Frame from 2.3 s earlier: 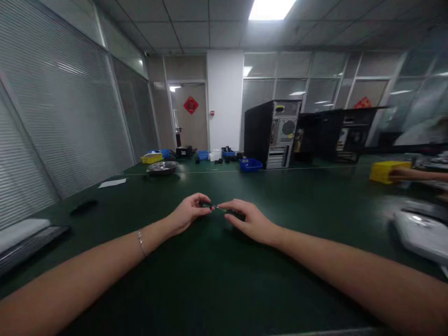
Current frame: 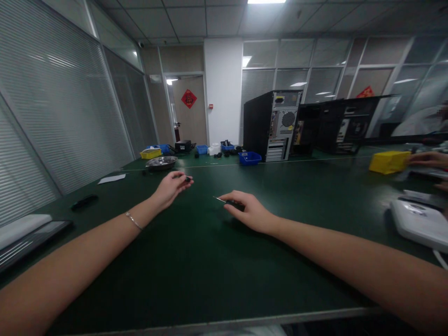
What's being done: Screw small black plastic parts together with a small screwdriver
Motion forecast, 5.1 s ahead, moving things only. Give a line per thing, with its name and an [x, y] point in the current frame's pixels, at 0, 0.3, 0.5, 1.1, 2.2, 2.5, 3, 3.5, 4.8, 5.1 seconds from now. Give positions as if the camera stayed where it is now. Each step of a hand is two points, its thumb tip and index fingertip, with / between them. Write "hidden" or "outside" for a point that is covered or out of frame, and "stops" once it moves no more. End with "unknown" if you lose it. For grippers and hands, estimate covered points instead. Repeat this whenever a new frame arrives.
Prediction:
small black plastic housing: [188, 179] [108, 183] [112, 182] [127, 177] [207, 200] [208, 201] [209, 201] stops
left hand: [184, 177]/[184, 174] [119, 172]/[121, 171] unknown

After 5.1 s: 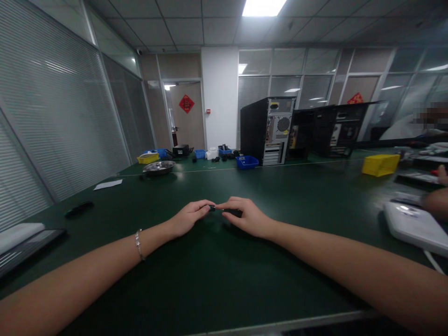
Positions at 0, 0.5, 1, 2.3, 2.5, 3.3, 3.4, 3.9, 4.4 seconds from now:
small green-handled screwdriver: [230, 211] [230, 209] [231, 206] [224, 220] [229, 210] stops
small black plastic housing: [211, 207] [210, 205] [207, 219] [210, 224] [213, 213] [215, 212] [216, 212] [216, 211] [194, 186]
left hand: [210, 207]/[218, 208] [208, 203]/[214, 205] [210, 215]/[212, 219] [213, 233]/[215, 221] [214, 224]/[218, 209] [219, 226]/[216, 208] [220, 226]/[216, 207] [219, 218]/[217, 207] [195, 187]/[196, 183]
right hand: [226, 215]/[216, 208] [226, 214]/[216, 205] [227, 211]/[218, 203] [222, 231]/[220, 222] [223, 219]/[221, 211] [222, 217]/[219, 208] [222, 218]/[218, 209] [222, 218]/[217, 208] [223, 217]/[216, 202]

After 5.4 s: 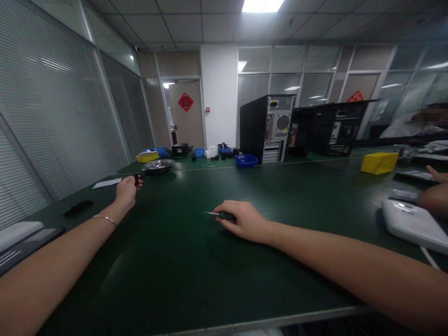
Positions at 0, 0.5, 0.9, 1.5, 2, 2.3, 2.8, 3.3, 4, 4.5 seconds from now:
small green-handled screwdriver: [223, 216] [228, 205] stops
small black plastic housing: [201, 196] [207, 203] [204, 202] [205, 205] [206, 204] [208, 205] [202, 193] [205, 195] [207, 200] [210, 202]
right hand: [221, 221]/[214, 215] [225, 210]/[216, 198] stops

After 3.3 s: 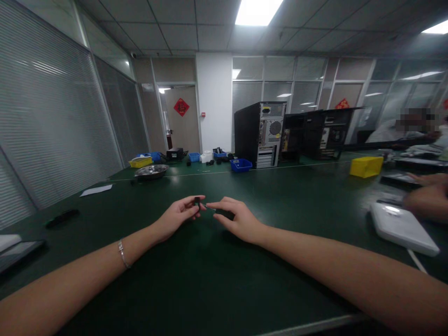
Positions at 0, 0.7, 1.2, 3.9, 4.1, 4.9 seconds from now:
small green-handled screwdriver: [221, 212] [220, 213] [221, 214] [217, 220] [218, 219] [221, 212]
small black plastic housing: [197, 203] [199, 207] [203, 210] hidden [141, 186] [201, 207]
left hand: [199, 207]/[205, 198] [202, 211]/[208, 203] [202, 209]/[210, 209] unknown
right hand: [218, 217]/[208, 205] [217, 218]/[207, 207] [217, 219]/[206, 208] [214, 229]/[204, 221] [214, 227]/[205, 219] [217, 216]/[206, 205]

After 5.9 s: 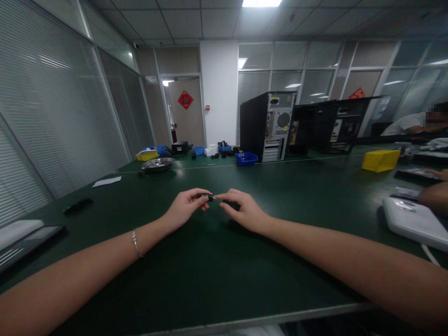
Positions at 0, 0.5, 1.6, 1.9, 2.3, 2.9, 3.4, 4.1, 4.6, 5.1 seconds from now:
small black plastic housing: [209, 197] [210, 200] [202, 194] [200, 198] [207, 198] [207, 200] [207, 201] [204, 202] [204, 205] [195, 205]
left hand: [209, 199]/[214, 196] [210, 202]/[215, 198] [203, 198]/[205, 191] [205, 203]/[205, 195] [207, 200]/[214, 200] [205, 198]/[211, 202] [208, 200]/[213, 204] [204, 197]/[206, 201] [205, 200]/[206, 204] [206, 213]/[207, 205]

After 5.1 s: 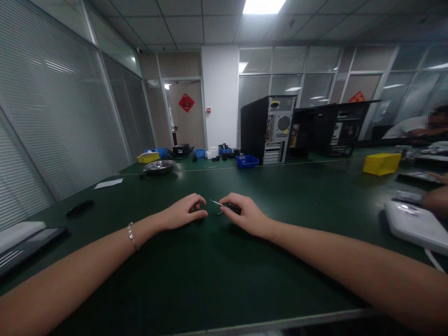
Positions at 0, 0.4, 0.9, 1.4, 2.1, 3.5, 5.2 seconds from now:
small green-handled screwdriver: [229, 206] [227, 205] [228, 202] [225, 206] [222, 208] [241, 212] hidden
small black plastic housing: [197, 207] [204, 212] [209, 208] [210, 207] [211, 207] [99, 185] [204, 192]
left hand: [207, 215]/[208, 207] [209, 223]/[211, 210] [212, 220]/[214, 203] [218, 221]/[217, 205] [215, 209]/[215, 202] [96, 186]/[105, 186] [205, 189]/[211, 192]
right hand: [224, 209]/[218, 207] [220, 214]/[222, 206] [221, 209]/[220, 202] [217, 213]/[214, 204] [219, 214]/[213, 205] [227, 218]/[229, 227] unknown

